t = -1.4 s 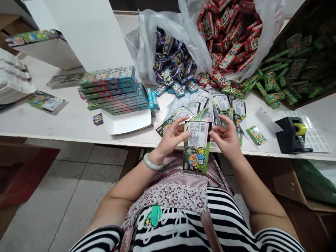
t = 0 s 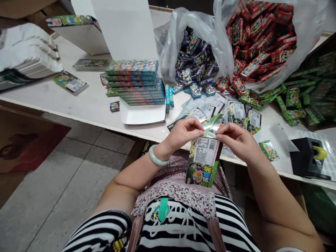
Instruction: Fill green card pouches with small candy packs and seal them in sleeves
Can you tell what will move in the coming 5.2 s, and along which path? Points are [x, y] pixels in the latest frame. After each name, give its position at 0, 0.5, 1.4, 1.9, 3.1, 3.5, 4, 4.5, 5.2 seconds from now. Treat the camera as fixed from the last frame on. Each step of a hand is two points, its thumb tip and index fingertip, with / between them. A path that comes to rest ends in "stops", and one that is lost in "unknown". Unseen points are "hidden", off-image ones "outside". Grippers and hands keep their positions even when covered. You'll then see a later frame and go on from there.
green card pouch: [203, 160] [201, 162] [205, 159] [208, 158] [204, 159] [204, 151] [198, 126] [200, 129] [204, 132]
green candy pack: hidden hidden hidden hidden hidden hidden [287, 113] [276, 113] [238, 127]
left hand: [206, 133]/[201, 133] [203, 141]/[201, 139] [202, 134]/[201, 134] [204, 132]/[202, 133] [211, 137]/[205, 135] [204, 124]/[203, 122] [189, 113]/[184, 110] unknown
right hand: [213, 135]/[216, 136] [215, 143]/[214, 142] [283, 129]/[282, 126] unknown

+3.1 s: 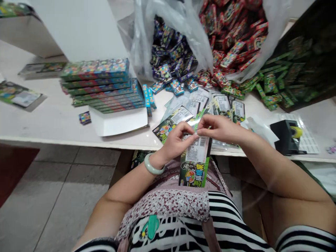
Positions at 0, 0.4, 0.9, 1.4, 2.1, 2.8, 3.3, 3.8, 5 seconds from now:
green card pouch: [195, 160] [194, 151] [185, 125] [188, 127] [192, 130] [194, 128] [195, 133] [201, 135] [189, 124]
green candy pack: hidden hidden [266, 99] [257, 101] [225, 119] [224, 124] [220, 140] [221, 136] hidden
left hand: [198, 136]/[192, 134] [189, 124]/[188, 121] [173, 113]/[168, 111] unknown
right hand: [195, 133]/[199, 132] [215, 117]/[213, 116] [263, 99]/[275, 97] [264, 97]/[268, 97] [229, 124]/[232, 120] [223, 135]/[220, 113] [222, 148]/[213, 132] [219, 146]/[212, 126] [222, 81]/[227, 82]

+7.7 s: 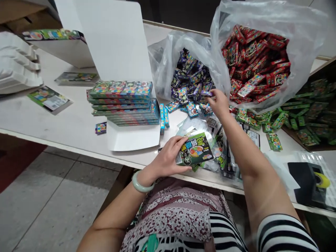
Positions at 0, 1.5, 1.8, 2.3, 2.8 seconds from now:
green card pouch: [193, 150] [200, 153] [203, 157] [205, 158] [206, 164]
purple candy pack: [207, 93] [229, 140] [234, 164] [237, 169] [230, 170]
left hand: [192, 169]/[191, 136] [196, 170]/[200, 141] [197, 173]/[204, 145] [197, 175]/[206, 147] [199, 180]/[209, 151]
right hand: [206, 99]/[206, 96] [225, 149]/[233, 131] [236, 174]/[229, 152] [239, 178]/[224, 155] [232, 175]/[217, 152]

